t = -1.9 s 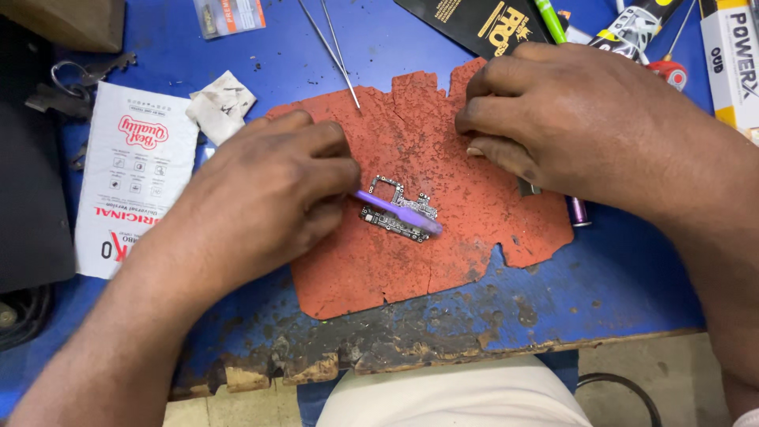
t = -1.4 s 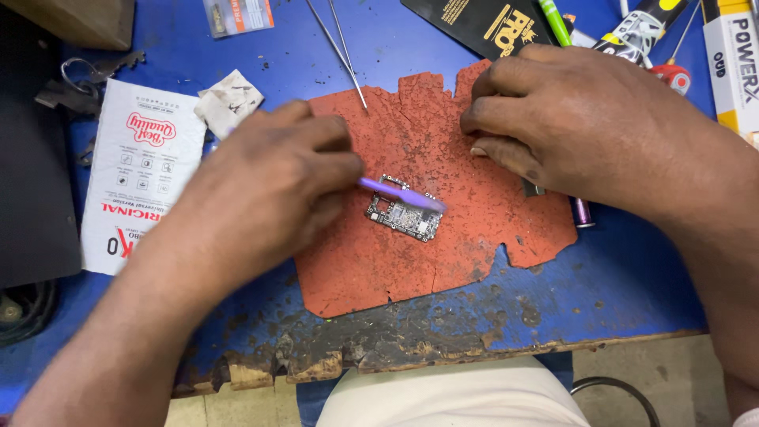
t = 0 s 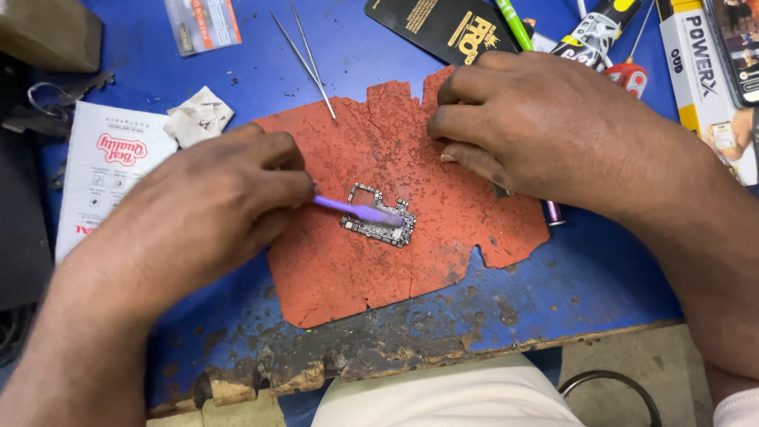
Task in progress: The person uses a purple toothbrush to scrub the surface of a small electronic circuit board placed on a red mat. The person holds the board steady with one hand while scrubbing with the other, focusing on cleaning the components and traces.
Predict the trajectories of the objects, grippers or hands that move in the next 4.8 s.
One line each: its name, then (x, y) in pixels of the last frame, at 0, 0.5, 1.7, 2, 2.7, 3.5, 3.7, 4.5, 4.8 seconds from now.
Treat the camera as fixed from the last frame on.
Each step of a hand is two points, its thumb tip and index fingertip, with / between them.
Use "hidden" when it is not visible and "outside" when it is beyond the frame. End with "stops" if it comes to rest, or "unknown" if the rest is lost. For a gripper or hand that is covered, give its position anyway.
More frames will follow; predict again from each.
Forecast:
purple toothbrush: (356, 210) (344, 205) (346, 219) (332, 216) (329, 209) (355, 199) (382, 214) (358, 190) (361, 195)
left hand: (284, 221)/(300, 200) (278, 210)/(290, 189) (279, 227)/(281, 215) (272, 214)/(285, 193) (263, 214)/(281, 192) (295, 210)/(311, 191) (317, 224)/(334, 199) (292, 193)/(313, 173) (294, 200)/(308, 184)

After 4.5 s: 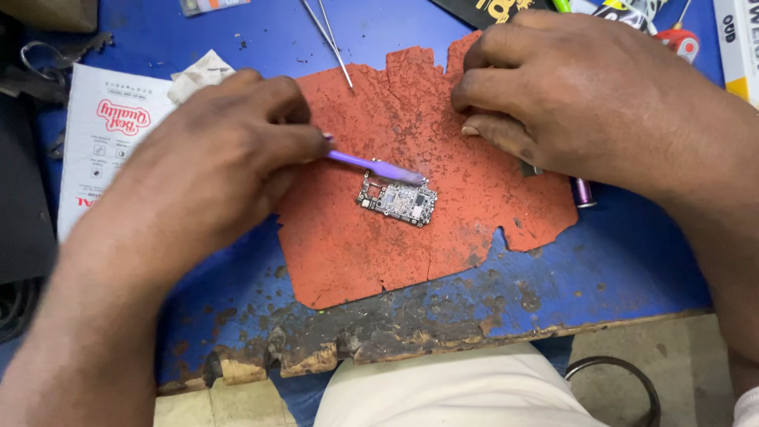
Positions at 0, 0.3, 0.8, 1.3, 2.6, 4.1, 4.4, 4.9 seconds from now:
purple toothbrush: (370, 166) (374, 171) (391, 195) (392, 207) (380, 215) (340, 159) (342, 168) (342, 169)
left hand: (300, 168)/(322, 146) (302, 174)/(318, 158) (328, 206)/(341, 181) (311, 214)/(326, 201) (306, 212)/(316, 208) (266, 167)/(267, 143) (272, 178)/(270, 156) (276, 184)/(275, 159)
right hand: (477, 137)/(479, 117) (478, 139)/(478, 123) (473, 138)/(471, 106) (473, 139)/(468, 107) (470, 140)/(473, 108) (468, 144)/(465, 116) (478, 151)/(463, 114) (479, 156)/(464, 121)

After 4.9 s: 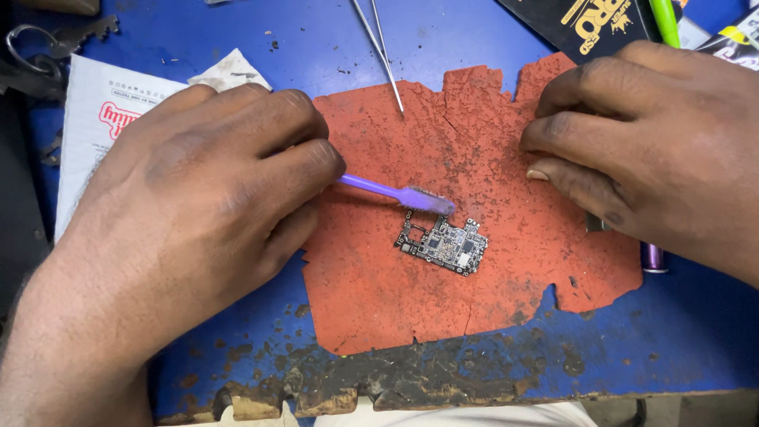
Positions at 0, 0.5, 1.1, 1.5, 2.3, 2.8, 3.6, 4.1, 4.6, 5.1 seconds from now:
purple toothbrush: (394, 193) (406, 217) (440, 222) (432, 224) (423, 211) (425, 216) (440, 239) (431, 226) (420, 228) (444, 239)
left hand: (316, 205)/(320, 178) (330, 231)/(343, 200) (368, 229)/(382, 212) (361, 228)/(383, 202) (347, 213)/(365, 189) (344, 217)/(363, 192) (369, 246)/(368, 233) (354, 231)/(366, 208) (338, 230)/(358, 205) (374, 256)/(375, 235)
right hand: (539, 180)/(526, 139) (540, 178)/(525, 137) (533, 169)/(538, 137) (533, 173)/(539, 139) (538, 179)/(541, 144) (541, 173)/(545, 140) (540, 180)/(537, 146) (539, 175)/(545, 141) (536, 182)/(539, 142) (545, 179)/(539, 158)

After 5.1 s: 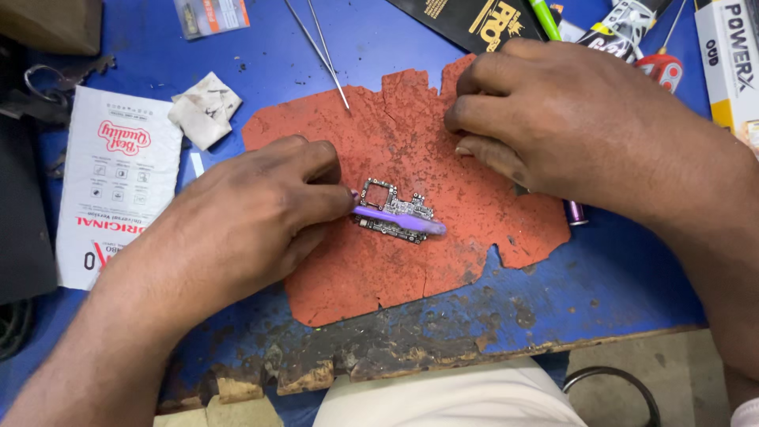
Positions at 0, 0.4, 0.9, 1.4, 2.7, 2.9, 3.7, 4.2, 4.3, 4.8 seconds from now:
purple toothbrush: (393, 219) (376, 206) (398, 210) (368, 190) (376, 205) (400, 230) (361, 210) (389, 232) (367, 215) (387, 226)
left hand: (331, 240)/(332, 221) (310, 208)/(323, 190) (324, 228)/(339, 210) (296, 196)/(310, 176) (306, 212)/(324, 190) (314, 242)/(333, 227) (293, 213)/(310, 194) (301, 248)/(326, 230) (292, 214)/(306, 199) (303, 239)/(318, 226)

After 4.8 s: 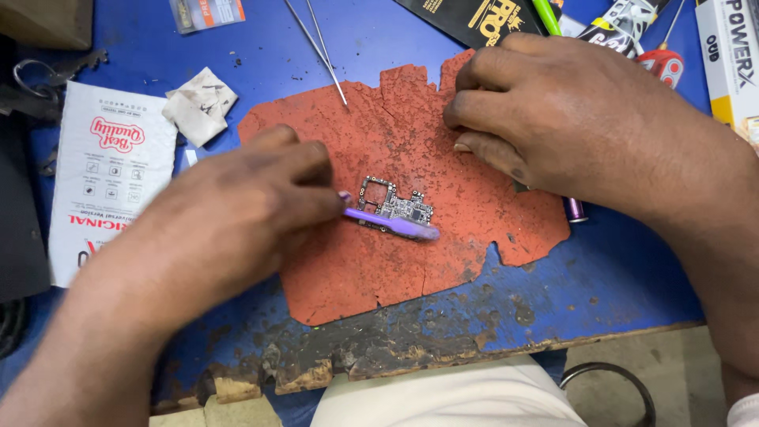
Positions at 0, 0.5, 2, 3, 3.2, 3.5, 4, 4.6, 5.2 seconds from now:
purple toothbrush: (385, 223) (369, 207) (391, 205) (392, 198) (376, 189) (390, 200) (393, 205) (375, 200) (363, 208)
left hand: (300, 237)/(315, 224) (296, 215)/(311, 198) (311, 223)/(320, 212) (305, 225)/(335, 200) (291, 204)/(315, 179) (304, 213)/(332, 187) (309, 228)/(326, 209) (285, 212)/(313, 190) (283, 206)/(314, 187)

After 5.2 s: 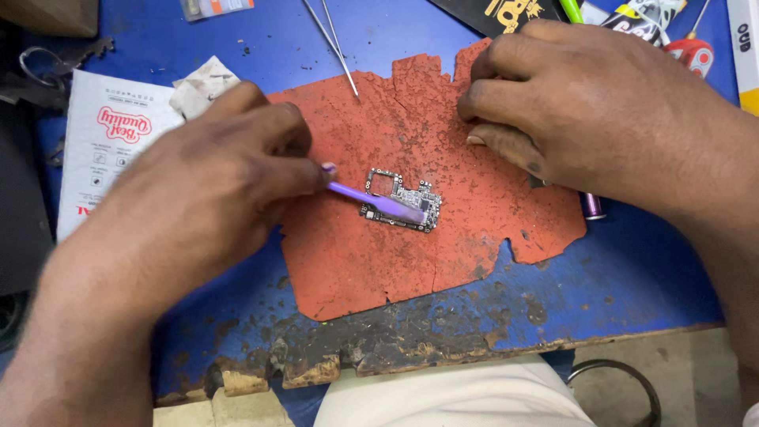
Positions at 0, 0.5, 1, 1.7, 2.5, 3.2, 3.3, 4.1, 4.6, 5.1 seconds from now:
purple toothbrush: (372, 200) (377, 208) (339, 196) (363, 209) (238, 182) (355, 201) (375, 206) (436, 143) outside (443, 168)
left hand: (290, 197)/(321, 179) (281, 219)/(311, 204) (256, 193)/(291, 176) (280, 215)/(307, 195) (296, 173)/(294, 154) (356, 157)/(357, 117) (339, 136)/(345, 113) (336, 107)/(355, 84) (339, 103)/(348, 89) (345, 112)/(354, 95)
right hand: (482, 145)/(486, 115) (481, 147)/(478, 126) (480, 147)/(481, 111) (479, 148)/(484, 113) (392, 150)/(385, 114) (385, 150)/(397, 169) (394, 150)/(434, 142) (485, 118)/(502, 91) (554, 16)/(520, 61) (462, 111)/(503, 99)

